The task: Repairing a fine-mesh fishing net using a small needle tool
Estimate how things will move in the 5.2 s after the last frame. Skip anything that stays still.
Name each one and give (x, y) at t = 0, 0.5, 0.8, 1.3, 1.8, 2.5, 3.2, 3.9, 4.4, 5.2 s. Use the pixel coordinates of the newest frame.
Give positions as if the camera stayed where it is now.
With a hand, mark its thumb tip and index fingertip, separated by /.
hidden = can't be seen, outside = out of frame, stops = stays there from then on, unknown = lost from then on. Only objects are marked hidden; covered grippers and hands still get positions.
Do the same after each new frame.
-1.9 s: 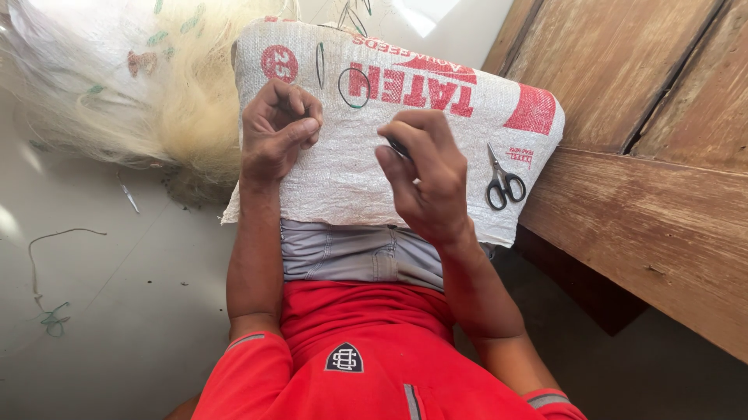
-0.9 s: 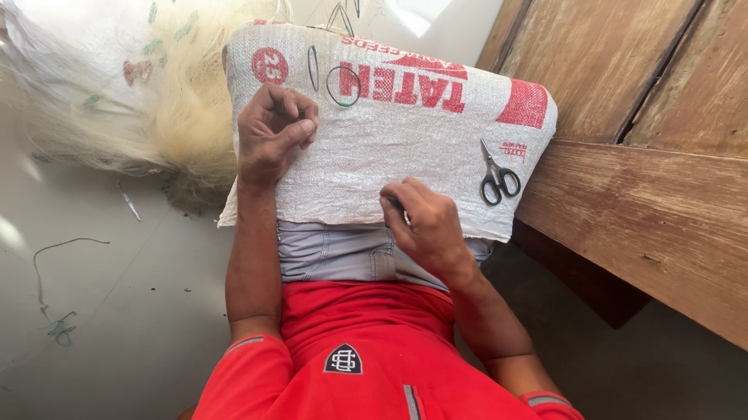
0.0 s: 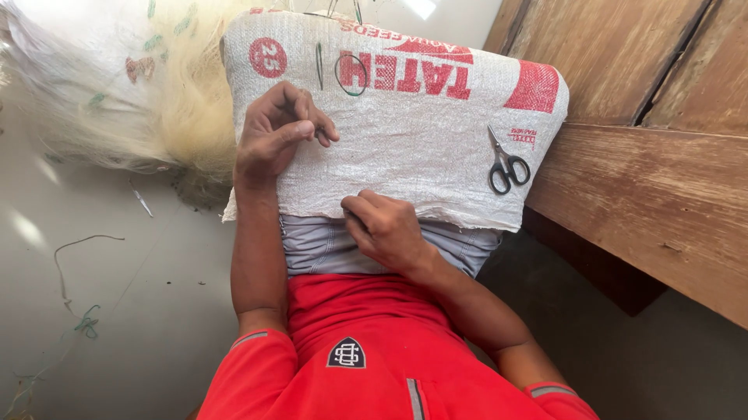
small black netting needle: (354, 216) (339, 224) (299, 210) (376, 124) (353, 120) (334, 123) (383, 120) (330, 116) (324, 100) (360, 108)
left hand: (308, 124)/(302, 119) (310, 123)/(315, 126) (330, 143)/(317, 129) (323, 128)/(319, 122) (316, 118)/(316, 116) (314, 116)/(316, 112) (303, 108)/(304, 104) (291, 106)/(294, 107) (288, 107)/(290, 105) (299, 113)/(291, 103)
right hand: (345, 210)/(344, 206) (320, 219)/(311, 206) (291, 206)/(283, 178) (377, 125)/(367, 109) (352, 119)/(349, 113) (320, 122)/(313, 115) (397, 130)/(396, 123) (342, 109)/(325, 109) (329, 98)/(320, 99) (350, 112)/(343, 98)

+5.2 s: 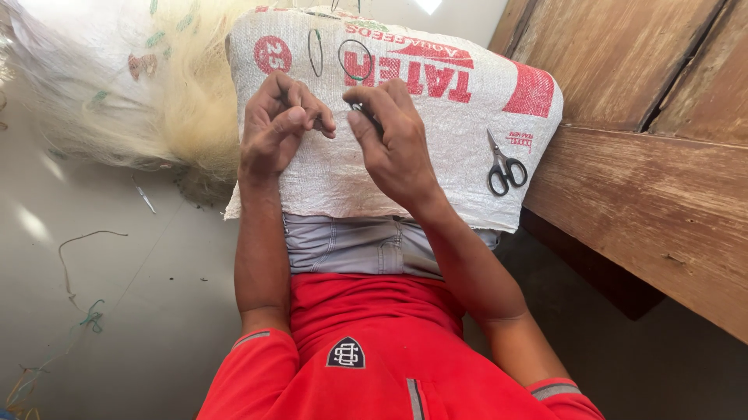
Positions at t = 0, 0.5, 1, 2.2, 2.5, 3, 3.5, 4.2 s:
small black netting needle: (363, 111) (338, 126) (327, 154) (306, 195) (305, 202) (296, 241) (287, 240) hidden
left hand: (301, 115)/(294, 105) (297, 108)/(296, 103) (309, 123)/(303, 110) (306, 120)/(300, 108) (303, 115)/(299, 106) (298, 113)/(298, 107) (322, 139)/(307, 113) (289, 114)/(289, 106)
right hand: (352, 114)/(346, 101) (318, 119)/(321, 125) (316, 144)/(314, 125) (309, 183)/(291, 164) (307, 189)/(286, 171) (289, 223)/(275, 214) (277, 232)/(262, 212) (422, 156)/(417, 126)

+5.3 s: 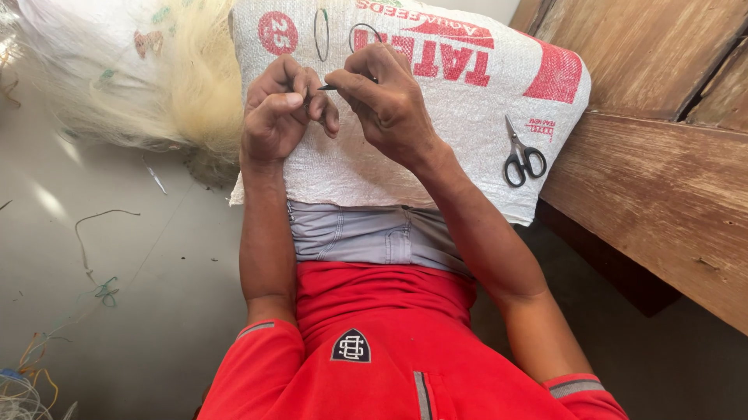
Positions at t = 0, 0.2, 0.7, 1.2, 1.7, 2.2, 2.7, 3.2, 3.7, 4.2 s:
small black netting needle: (337, 86) (339, 86) (336, 87) (335, 89) (335, 89) (338, 91) (330, 96) (327, 91) (320, 99) (318, 100)
right hand: (340, 87)/(328, 83) (342, 88)/(331, 84) (339, 90)/(331, 84) (337, 90)/(331, 85) (340, 90)/(334, 85) (337, 93)/(335, 81) (334, 100)/(316, 73) (337, 92)/(324, 90) (332, 94)/(310, 101) (327, 97)/(319, 100)

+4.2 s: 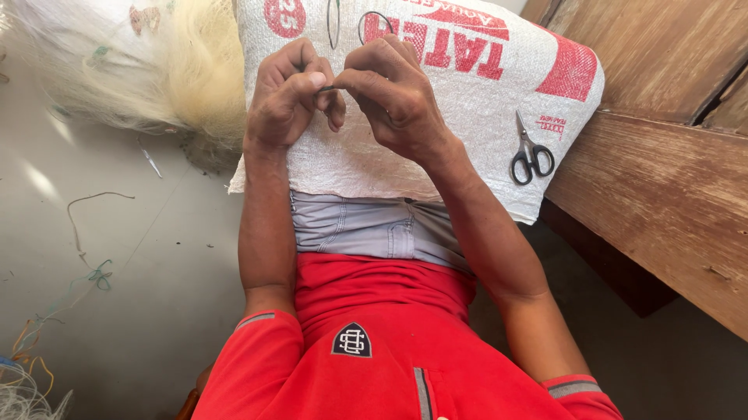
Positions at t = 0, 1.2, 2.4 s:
small black netting needle: (334, 87) (340, 91) (351, 85)
right hand: (343, 85)/(335, 88) (350, 86)/(345, 88) (352, 78)/(348, 56)

